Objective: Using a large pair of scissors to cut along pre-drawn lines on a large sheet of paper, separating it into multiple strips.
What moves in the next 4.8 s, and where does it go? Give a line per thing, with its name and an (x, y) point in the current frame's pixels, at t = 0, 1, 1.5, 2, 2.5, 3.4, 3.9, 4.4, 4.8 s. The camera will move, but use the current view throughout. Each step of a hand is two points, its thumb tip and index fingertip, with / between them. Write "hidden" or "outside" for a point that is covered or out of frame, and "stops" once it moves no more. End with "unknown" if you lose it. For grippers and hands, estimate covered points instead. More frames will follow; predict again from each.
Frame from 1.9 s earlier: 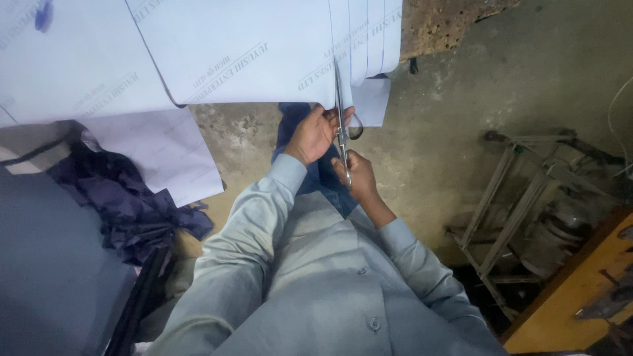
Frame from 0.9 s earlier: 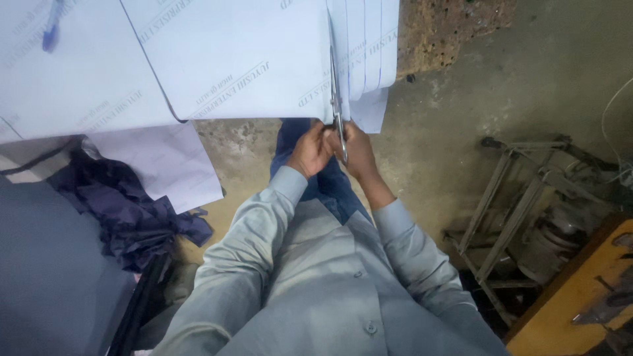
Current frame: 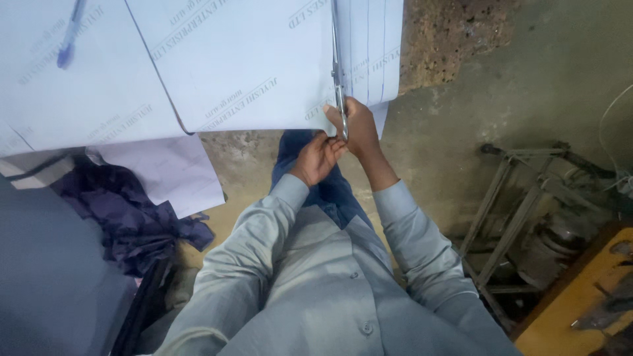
large metal scissors: (337, 75) (332, 23) outside outside outside outside outside outside outside
left hand: (332, 131)/(338, 136) (329, 136)/(337, 144) (331, 138)/(345, 131) (330, 135)/(343, 131) (328, 135)/(344, 130) outside outside outside outside
right hand: (325, 114)/(337, 123) (320, 67)/(329, 80) (318, 41)/(337, 59) outside/(326, 17) outside outside outside outside outside

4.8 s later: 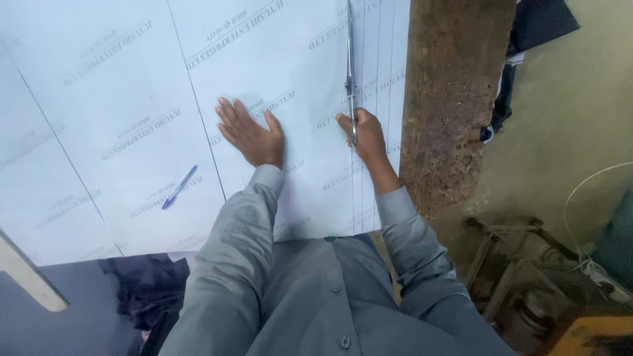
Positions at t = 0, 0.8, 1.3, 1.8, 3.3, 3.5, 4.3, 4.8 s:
large metal scissors: (350, 86) (350, 62) (350, 35) (349, 10) outside (352, 0) (364, 212) (376, 261)
left hand: (268, 118)/(237, 107) (269, 118)/(237, 107) (269, 119)/(237, 107) (268, 120)/(237, 107) (269, 119)/(238, 107) (270, 118)/(239, 105) (306, 177)/(302, 169) (371, 244)/(360, 229)
right hand: (339, 120)/(346, 132) (340, 100)/(347, 112) (338, 71)/(345, 84) (334, 42)/(346, 57) outside/(349, 12) outside/(345, 10) (356, 237)/(362, 242) (374, 290)/(378, 288)

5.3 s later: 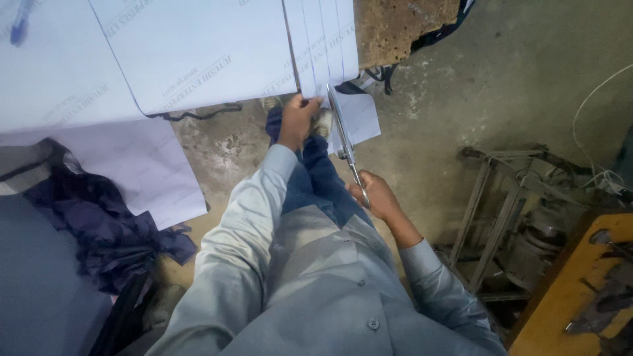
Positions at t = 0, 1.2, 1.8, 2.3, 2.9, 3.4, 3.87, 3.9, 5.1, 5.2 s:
large metal scissors: (347, 151) (330, 134) (327, 114) (326, 106) (319, 80) (313, 50) (308, 34) (307, 29) outside outside
narrow white paper strip: (301, 51) (310, 73) (310, 74) (309, 73) (307, 70) (308, 68) (306, 61) (305, 60) (304, 49) (303, 49)
left hand: (328, 100)/(323, 103) (328, 142)/(333, 138) (328, 142)/(331, 137) (327, 139)/(330, 134) (325, 145)/(327, 138) stops
right hand: (349, 189)/(355, 191) (321, 168)/(331, 172) (319, 146)/(329, 151) (318, 142)/(331, 147) (314, 118)/(324, 124) (306, 86)/(315, 96) (301, 75)/(311, 86) (299, 71)/(310, 82) outside/(288, 11) outside

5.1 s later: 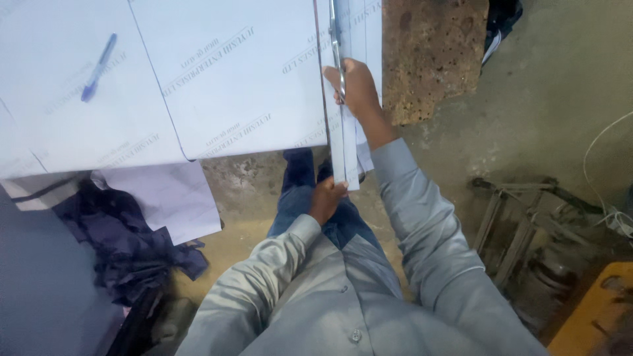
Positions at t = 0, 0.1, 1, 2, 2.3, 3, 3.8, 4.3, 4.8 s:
large metal scissors: (335, 40) (334, 29) outside outside outside outside outside outside outside
narrow white paper strip: (331, 95) (330, 94) (331, 84) (321, 6) outside outside outside outside outside
left hand: (348, 187)/(350, 182) (348, 187)/(350, 180) (347, 186)/(349, 185) (344, 90)/(346, 57) (344, 89)/(346, 55) (343, 90)/(343, 60) stops
right hand: (325, 70)/(327, 79) (323, 56)/(325, 61) (317, 7)/(327, 19) outside outside outside outside outside outside

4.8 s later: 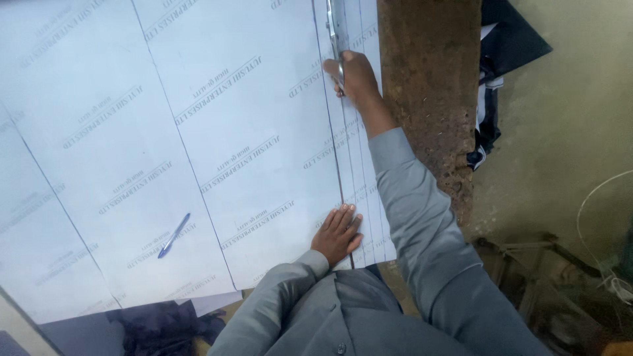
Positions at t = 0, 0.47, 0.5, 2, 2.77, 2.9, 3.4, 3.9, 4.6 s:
large metal scissors: (333, 36) (330, 27) (329, 26) (391, 298) (403, 322) (403, 320) (383, 296) (383, 291) (381, 281)
narrow white paper strip: (339, 135) (341, 135) (341, 135) (339, 198) stops
narrow white paper strip: (352, 135) (352, 135) (352, 135) (352, 135) (373, 255) (372, 254) (369, 253) (368, 247) (366, 245)
left hand: (363, 242)/(362, 222) (363, 242)/(362, 222) (363, 242)/(362, 222) (379, 287)/(375, 276) (395, 295)/(388, 289) (391, 297)/(387, 292) (385, 294)/(384, 290) (382, 291)/(381, 285) (385, 291)/(381, 283)
right hand: (324, 70)/(327, 75) (321, 56)/(321, 62) (322, 58)/(322, 64) (395, 332)/(398, 328) (409, 355)/(414, 355) (410, 350)/(413, 349) (377, 323)/(382, 322) (379, 319)/(384, 320) (376, 307)/(380, 303)

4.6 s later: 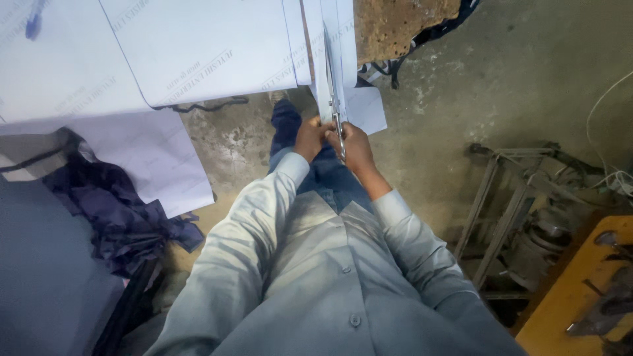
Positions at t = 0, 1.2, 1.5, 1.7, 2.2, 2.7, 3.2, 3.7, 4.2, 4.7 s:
large metal scissors: (334, 103) (324, 44) (322, 32) (322, 6) outside outside outside outside outside outside
narrow white paper strip: (318, 61) (317, 54) (316, 49) (317, 39) (316, 36) (314, 32) (314, 33) (315, 26) (314, 20) outside
left hand: (341, 126)/(338, 121) (339, 129)/(338, 127) (338, 127)/(338, 126) (337, 128)/(337, 125) (338, 127)/(337, 125) (336, 130)/(337, 128) (336, 126)/(337, 121) (336, 128)/(338, 126) (328, 129)/(323, 128) (321, 11)/outside
right hand: (325, 134)/(334, 138) (319, 82)/(328, 93) (314, 73)/(325, 84) (310, 48)/(321, 60) (308, 45)/(318, 57) (308, 35)/(316, 48) outside/(308, 5) outside outside outside

